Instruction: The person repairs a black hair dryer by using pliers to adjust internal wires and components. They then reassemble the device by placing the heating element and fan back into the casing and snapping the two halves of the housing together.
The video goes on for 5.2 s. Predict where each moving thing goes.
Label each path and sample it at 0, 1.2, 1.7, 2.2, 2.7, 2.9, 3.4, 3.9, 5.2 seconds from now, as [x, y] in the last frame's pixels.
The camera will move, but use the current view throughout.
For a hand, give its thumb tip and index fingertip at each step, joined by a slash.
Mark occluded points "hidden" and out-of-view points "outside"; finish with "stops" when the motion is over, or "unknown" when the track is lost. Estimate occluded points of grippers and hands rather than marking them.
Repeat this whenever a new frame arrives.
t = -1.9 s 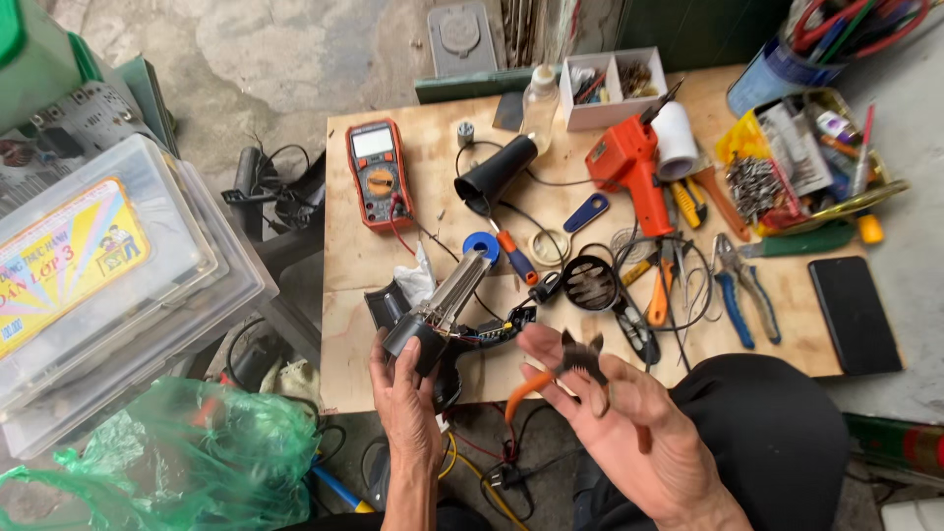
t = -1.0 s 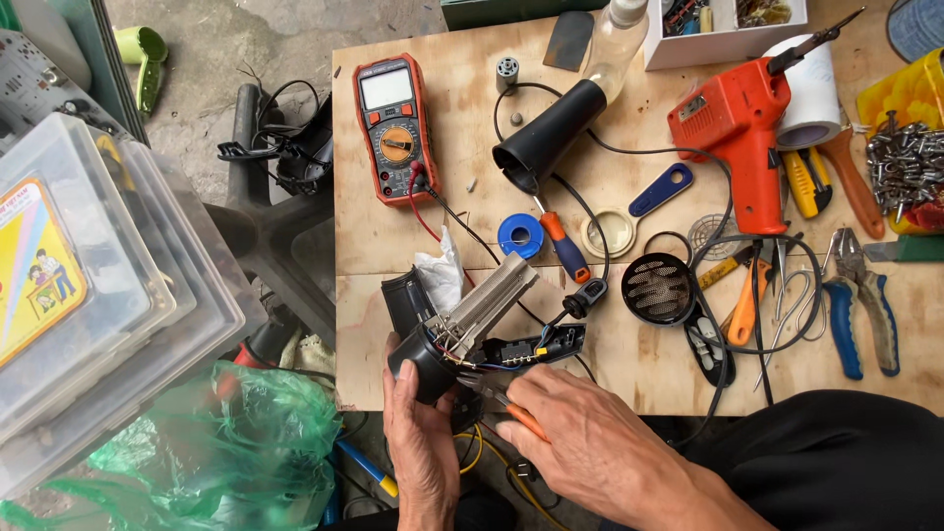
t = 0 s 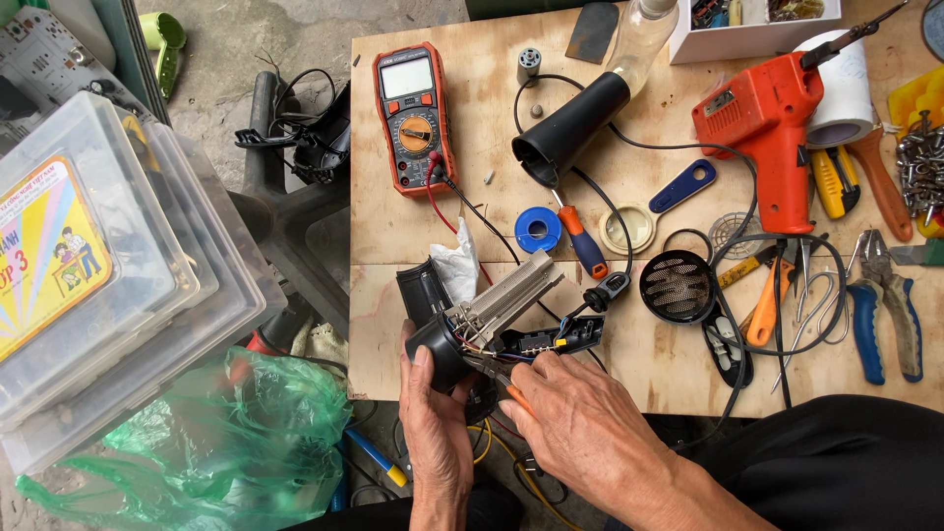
orange-handled cutting pliers: [501, 379] [496, 378] [495, 374] [499, 373] [504, 371] [500, 374] [504, 373] [508, 370] [513, 363]
right hand: [506, 407]/[525, 400] [499, 404]/[523, 381] [499, 394]/[522, 377] [503, 389]/[519, 375] [497, 398]/[520, 387] [499, 396]/[513, 369] [501, 400]/[516, 367] [507, 390]/[525, 367] [518, 386]/[531, 366]

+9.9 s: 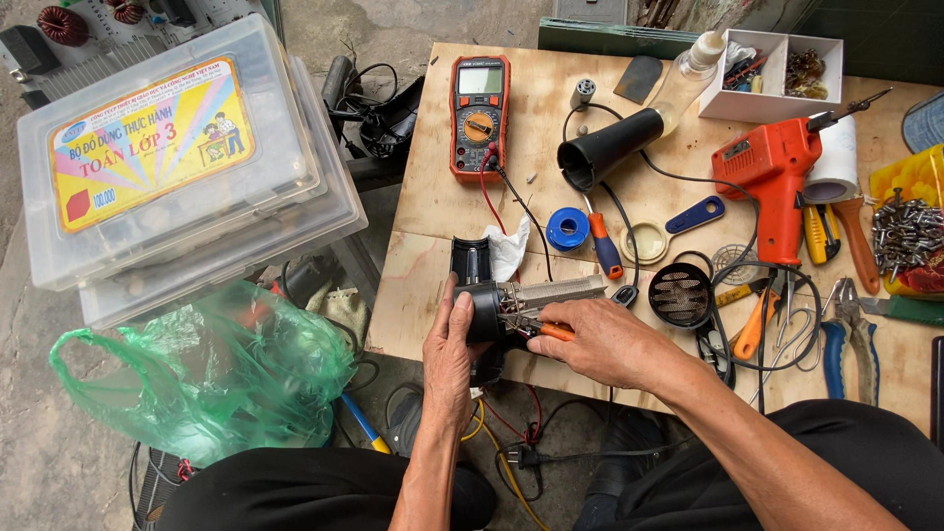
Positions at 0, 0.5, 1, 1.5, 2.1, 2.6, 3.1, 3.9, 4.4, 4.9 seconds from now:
orange-handled cutting pliers: [541, 326] [545, 324] [547, 324] [545, 325] [545, 330] [546, 345] [532, 374] [518, 379] stops
right hand: [530, 341]/[542, 345] [539, 340]/[544, 341] [539, 341]/[544, 342] [536, 338]/[543, 342] [544, 342]/[556, 346] [546, 351]/[557, 351] [514, 371]/[509, 396] [515, 365]/[508, 393] [509, 365]/[507, 395] [506, 368]/[509, 400]

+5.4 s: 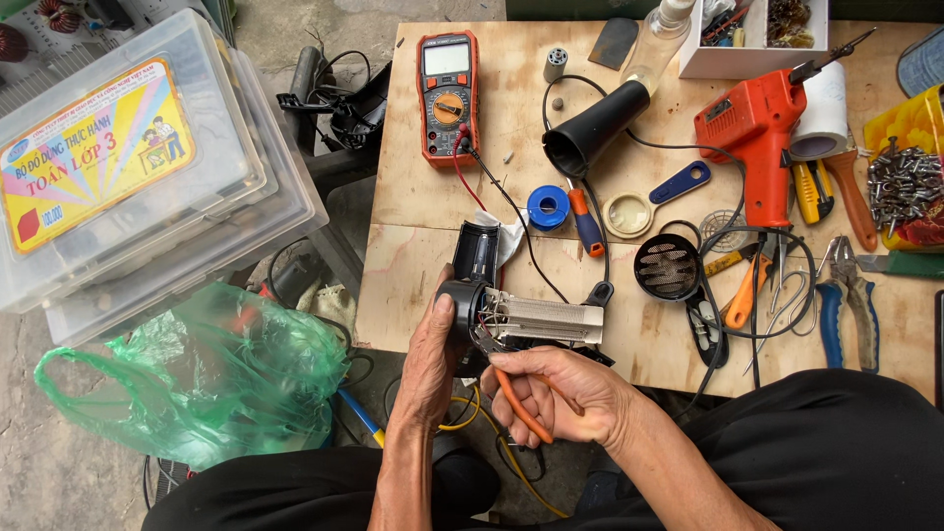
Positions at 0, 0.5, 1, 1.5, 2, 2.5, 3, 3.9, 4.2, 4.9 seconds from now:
orange-handled cutting pliers: [500, 370] [500, 373] [489, 382] [491, 378] [498, 374] [503, 367] [507, 356] [627, 283] [571, 338] [571, 338]
hair dryer fan and heating element assembly: [507, 316] [509, 319] [505, 314] [507, 316] [510, 318] [513, 309] [512, 304] [506, 301] [501, 298] [510, 293]
black hair dryer housing half: [476, 254] [482, 256] [475, 257] [479, 259] [483, 257] [475, 258] [469, 258] [461, 263] [457, 266] [419, 296]
left hand: [444, 298]/[453, 269] [443, 300]/[456, 270] [436, 301]/[451, 272] [440, 303]/[457, 275] [441, 305]/[457, 274] [443, 301]/[458, 271] [443, 300]/[454, 275] [443, 304]/[442, 268] [467, 322]/[440, 272] [531, 354]/[472, 272]
right hand: [495, 359]/[486, 389] [485, 361]/[488, 392] [486, 365]/[471, 392] [487, 358]/[479, 387] [491, 357]/[495, 389] [489, 368]/[493, 389] [517, 344]/[506, 354] [633, 261]/[628, 283] [619, 274]/[607, 289] [558, 275]/[547, 274]

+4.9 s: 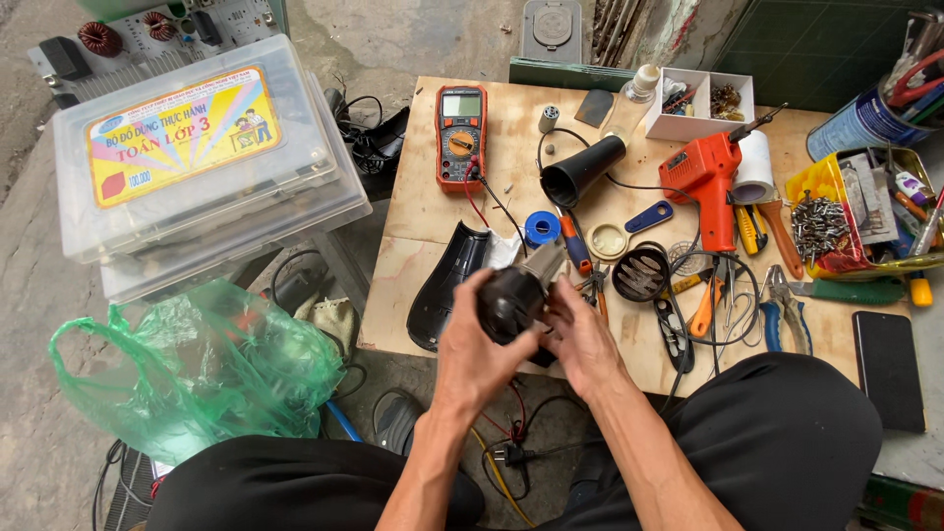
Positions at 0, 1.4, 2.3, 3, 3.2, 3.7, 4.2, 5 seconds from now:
hair dryer fan and heating element assembly: [519, 292] [492, 272] [540, 200] [542, 207] [481, 216] [428, 273] [445, 286] [437, 300]
crumpled white tissue: [503, 249] [503, 249] [503, 249] [503, 249] [503, 249] [503, 249] [503, 249] [530, 260]
left hand: [541, 338]/[491, 269] [507, 287]/[454, 235] [561, 220]/[501, 185] [547, 226]/[494, 180] [467, 238]/[415, 222] [387, 310]/[397, 300] [396, 319]/[429, 313] [401, 329]/[435, 311]
right hand: [561, 278]/[545, 285] [527, 326]/[532, 306] [514, 300]/[530, 312] [513, 305]/[518, 301] [501, 313]/[512, 294] [482, 359]/[486, 330] [485, 367]/[492, 332] [542, 266]/[543, 266]

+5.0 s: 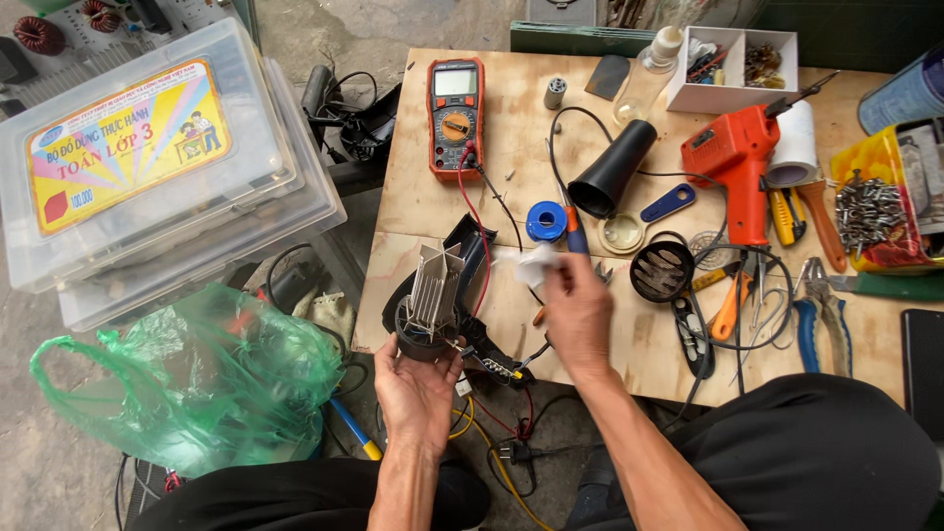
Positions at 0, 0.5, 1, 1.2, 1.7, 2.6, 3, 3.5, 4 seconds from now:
hair dryer fan and heating element assembly: [431, 307] [430, 326] [434, 336] [440, 338] [486, 327] stops
crumpled white tissue: [531, 264] [472, 145] stops
left hand: [393, 340]/[430, 319] [403, 336]/[448, 310] [409, 337]/[453, 318] [413, 327]/[454, 316] [440, 312]/[476, 310] [486, 360]/[482, 351] [480, 362]/[479, 355] [481, 369]/[473, 354] [474, 365]/[473, 363]
right hand: [545, 268]/[546, 267] [514, 317]/[502, 295] [475, 381]/[463, 373] [483, 378]/[474, 360] [486, 367]/[479, 305] [484, 353]/[478, 301] [485, 338]/[489, 295] [480, 334]/[489, 294] [478, 340]/[479, 301]

